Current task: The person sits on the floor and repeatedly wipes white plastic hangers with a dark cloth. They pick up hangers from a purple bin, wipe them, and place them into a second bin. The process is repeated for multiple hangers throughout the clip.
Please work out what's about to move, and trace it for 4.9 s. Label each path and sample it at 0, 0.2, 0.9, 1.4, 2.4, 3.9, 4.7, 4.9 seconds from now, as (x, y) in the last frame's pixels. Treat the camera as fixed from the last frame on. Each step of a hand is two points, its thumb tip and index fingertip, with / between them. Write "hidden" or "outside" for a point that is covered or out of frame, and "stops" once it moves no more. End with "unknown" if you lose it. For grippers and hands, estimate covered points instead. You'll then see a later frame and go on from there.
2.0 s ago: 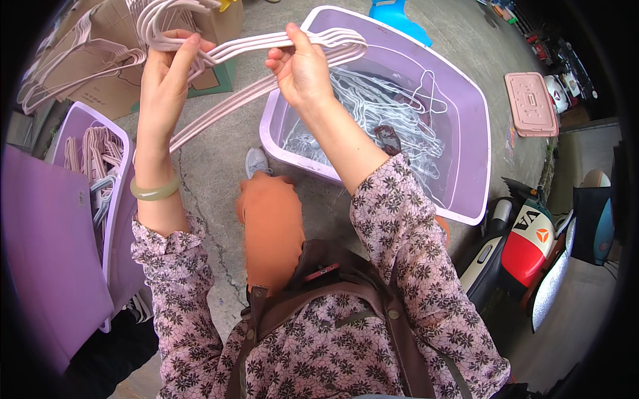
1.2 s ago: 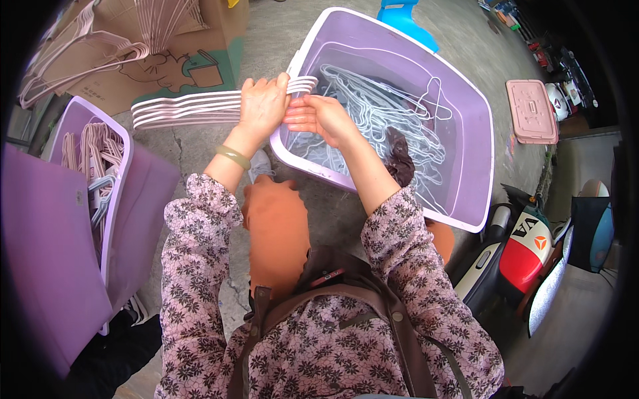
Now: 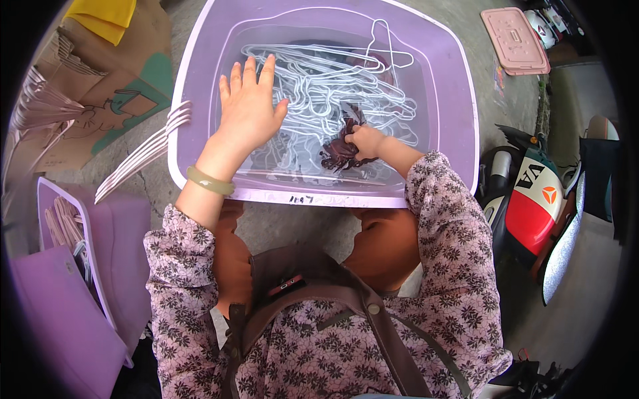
bunch of white hangers: (329, 80) (329, 80) (319, 73) (341, 87) (306, 68) (247, 36) (294, 53) (299, 67)
dark brown cloth: (344, 145) (377, 163) (369, 165) (369, 165) (369, 165) (369, 165) (369, 165) (376, 168)
left hand: (280, 100)/(269, 58) (279, 121)/(276, 87) unknown
right hand: (359, 163)/(349, 142) (383, 169)/(381, 154) (322, 82)/(317, 76) (353, 108)/(351, 94) (331, 82)/(323, 80) (391, 128)/(380, 140) (424, 110)/(418, 107) (379, 160)/(375, 139)

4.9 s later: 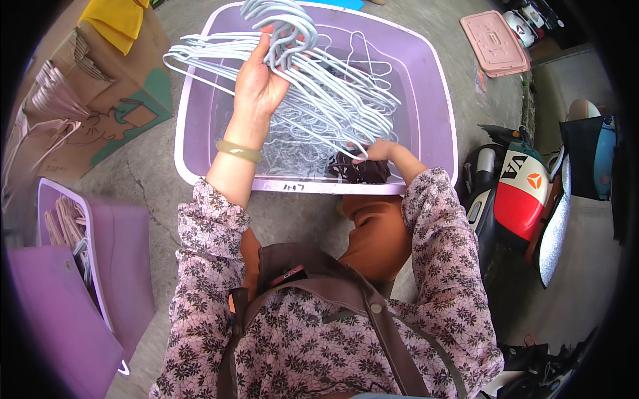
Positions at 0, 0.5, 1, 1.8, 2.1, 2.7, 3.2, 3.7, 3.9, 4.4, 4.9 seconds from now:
bunch of white hangers: (285, 75) (278, 79) (264, 86) (268, 88) (262, 74) (268, 86) (269, 86) (290, 78) (290, 75) (286, 88) (284, 84)
dark brown cloth: (359, 168) (374, 157) (319, 99) (340, 127) (341, 151) (334, 98) (322, 102) (320, 136) (317, 127) (349, 100) (339, 142)
left hand: (264, 35)/(281, 23) (265, 56)/(267, 43) (278, 78)/(291, 73) (271, 72)/(283, 71) (281, 67)/(290, 68) (281, 77)/(286, 80) (292, 85)/(295, 86) (305, 97)/(306, 91) (306, 95)/(309, 87) (297, 101)/(298, 96) (284, 104)/(298, 92)
right hand: (362, 160)/(357, 143) (387, 147)/(384, 141) (315, 97)/(325, 81) (338, 106)/(345, 98) (329, 155)/(320, 133) (338, 122)/(346, 95) (314, 95)/(308, 73) (320, 101)/(314, 102) (332, 100)/(327, 95) (368, 79)/(367, 71) (327, 148)/(320, 137)

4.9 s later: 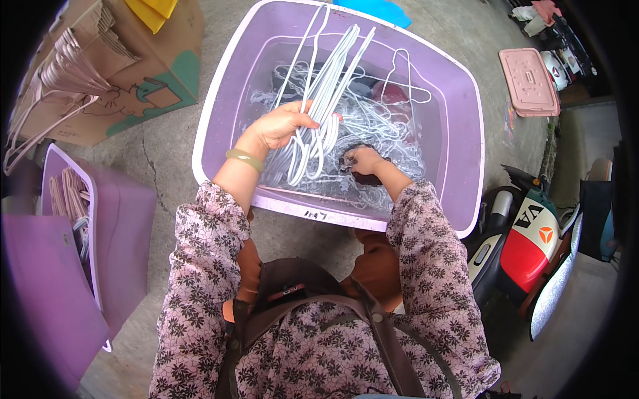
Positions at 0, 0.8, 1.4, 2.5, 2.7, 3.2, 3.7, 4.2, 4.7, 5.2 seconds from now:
bunch of white hangers: (319, 100) (325, 108) (325, 100) (320, 106) (319, 122) (331, 125) (327, 125) (327, 117) (307, 92) (326, 109)
dark brown cloth: (363, 166) (341, 102) (361, 81) (365, 97) (349, 78) (392, 73) (374, 84) (393, 87) (347, 154) (403, 116)
left hand: (316, 122)/(333, 110) (296, 72)/(341, 99) (336, 118)/(335, 117) (340, 96)/(343, 87) (340, 110)/(340, 97) (360, 123)/(355, 123) (359, 116)/(355, 114) (354, 117)/(347, 116) (328, 83)/(329, 70) (354, 88)/(356, 60)
right hand: (350, 168)/(344, 155) (339, 103)/(325, 86) (361, 51)/(365, 34) (361, 108)/(364, 78) (347, 82)/(339, 56) (382, 41)/(387, 24) (364, 61)/(367, 43) (398, 44)/(390, 50) (336, 168)/(328, 149) (411, 106)/(407, 78)

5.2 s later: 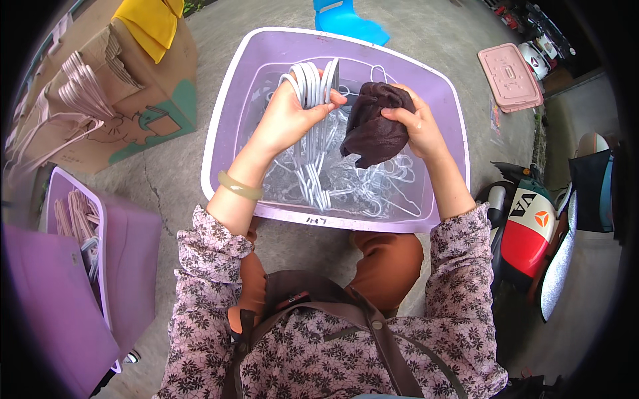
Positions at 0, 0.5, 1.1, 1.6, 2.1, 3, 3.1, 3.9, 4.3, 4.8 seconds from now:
bunch of white hangers: (312, 125) (316, 149) (316, 144) (306, 124) (308, 112) (317, 137) (313, 137) (290, 108) (287, 113) (274, 104)
dark brown cloth: (377, 124) (347, 114) (339, 96) (338, 145) (357, 182) (356, 161) (356, 158) (364, 169) (340, 164) (348, 171)
left hand: (333, 104)/(332, 81) (332, 140)/(339, 131) (324, 105)/(330, 101) (300, 66)/(302, 62) (246, 24)/(252, 20) (303, 91)/(335, 94) (294, 89)/(326, 87) (303, 86)/(308, 83) (297, 103)/(311, 105) (285, 84)/(303, 89)
right hand: (384, 114)/(379, 91) (329, 91)/(317, 74) (337, 89)/(332, 62) (334, 147)/(338, 126) (343, 167)/(333, 145) (335, 150)/(330, 135) (346, 139)/(335, 139) (373, 160)/(371, 154) (349, 146)/(354, 124) (358, 164)/(359, 147)

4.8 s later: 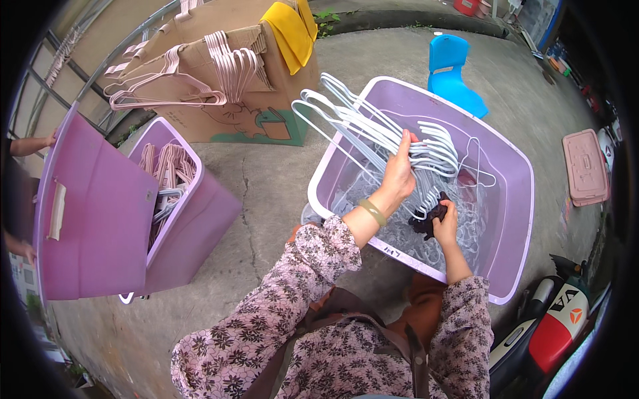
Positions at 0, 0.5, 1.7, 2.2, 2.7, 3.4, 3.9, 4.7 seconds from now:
bunch of white hangers: (389, 145) (409, 165) (431, 185) (405, 160) (402, 150) (400, 161) (399, 172) (420, 163)
dark brown cloth: (428, 219) (438, 225) (438, 225) (438, 225) (434, 224) (462, 187) (448, 185) (428, 240)
left hand: (402, 131)/(414, 139) (401, 130)/(416, 134) (428, 156)/(441, 181) (406, 142)/(421, 152) (417, 131)/(426, 135) (422, 148)/(427, 150) (431, 168)/(433, 170) (443, 172)/(440, 167)
right hand: (436, 220)/(442, 205) (477, 204)/(481, 194) (428, 173)/(424, 179) (406, 133)/(403, 146) (421, 229)/(425, 212) (480, 190)/(470, 175) (462, 159)/(457, 158) (442, 228)/(438, 220)

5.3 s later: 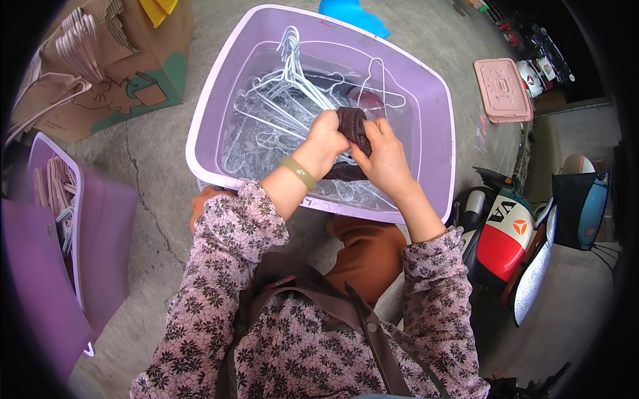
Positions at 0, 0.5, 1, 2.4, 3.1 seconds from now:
bunch of white hangers: (300, 100) (309, 91) (306, 97) (310, 116) (322, 117)
dark brown cloth: (351, 140) (354, 151) (349, 126) (338, 138) hidden
left hand: (342, 110)/(352, 108) (341, 84)/(345, 85) (298, 88)/(305, 101) (308, 137)/(313, 155) (351, 152)/(352, 159)
right hand: (353, 148)/(361, 131) (349, 148)/(362, 130) (354, 120)/(355, 105) (350, 114)/(351, 114) (328, 108)/(325, 107)

